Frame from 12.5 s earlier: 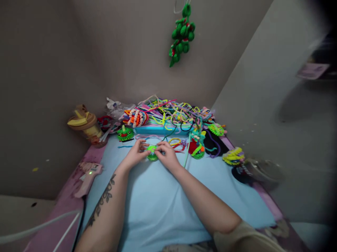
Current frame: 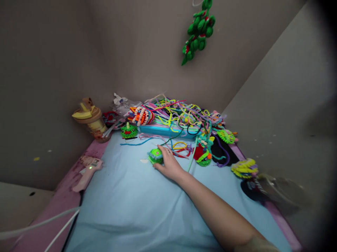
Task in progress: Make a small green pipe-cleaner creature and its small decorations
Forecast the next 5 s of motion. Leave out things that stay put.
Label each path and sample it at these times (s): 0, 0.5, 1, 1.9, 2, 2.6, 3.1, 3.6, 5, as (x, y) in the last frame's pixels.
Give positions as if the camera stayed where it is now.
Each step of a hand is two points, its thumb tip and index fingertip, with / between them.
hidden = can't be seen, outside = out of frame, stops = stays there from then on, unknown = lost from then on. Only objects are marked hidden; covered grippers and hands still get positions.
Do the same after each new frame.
green and blue pipe-cleaner creature: (156, 156) (156, 156) (166, 149) (161, 151) (161, 149) (158, 150) stops
right hand: (155, 165)/(156, 146) (155, 163)/(158, 145) (163, 154)/(168, 143) (172, 147)/(170, 149) (185, 147)/(178, 150) outside (207, 216)/(202, 210) outside unknown

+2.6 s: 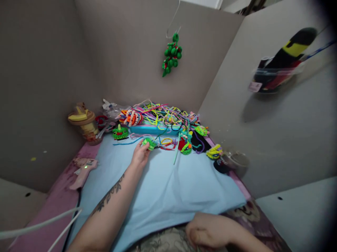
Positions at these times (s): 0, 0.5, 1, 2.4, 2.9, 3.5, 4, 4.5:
green and blue pipe-cleaner creature: (149, 144) (149, 145) (148, 144) (148, 145) (149, 144) (154, 144) (158, 146) (158, 146)
left hand: (150, 143)/(145, 139) (149, 143)/(144, 139) (148, 143)/(144, 140) (148, 144)/(144, 141) (148, 144)/(145, 141) (153, 144)/(149, 140) (160, 147)/(154, 142) (160, 147)/(154, 141)
right hand: (193, 243)/outside (189, 181)/(186, 181) (176, 250)/outside unknown

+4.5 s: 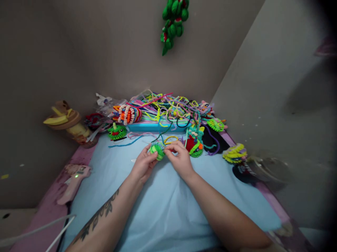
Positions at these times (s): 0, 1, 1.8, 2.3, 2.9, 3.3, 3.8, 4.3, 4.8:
right hand: (167, 150)/(165, 151) (163, 154)/(164, 144) (168, 151)/(169, 145) (166, 152)/(169, 147) (159, 158)/(164, 140) (162, 160)/(165, 141) (163, 160)/(165, 145) (161, 164)/(162, 150) (161, 163)/(163, 148)

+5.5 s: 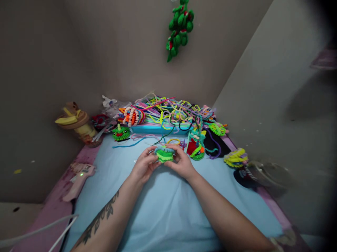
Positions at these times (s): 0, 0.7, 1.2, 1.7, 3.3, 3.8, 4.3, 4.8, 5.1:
green and blue pipe-cleaner creature: (165, 155) (159, 156) (155, 158) stops
left hand: (159, 157)/(155, 148) (154, 150)/(154, 147) (153, 170)/(152, 145) (148, 169)/(149, 145) unknown
right hand: (164, 164)/(166, 149) (160, 165)/(160, 153) (160, 169)/(157, 151) (167, 166)/(158, 149) (163, 165)/(159, 151) (163, 165)/(158, 151) (162, 166)/(158, 151) (162, 162)/(159, 152) (160, 160)/(156, 156)

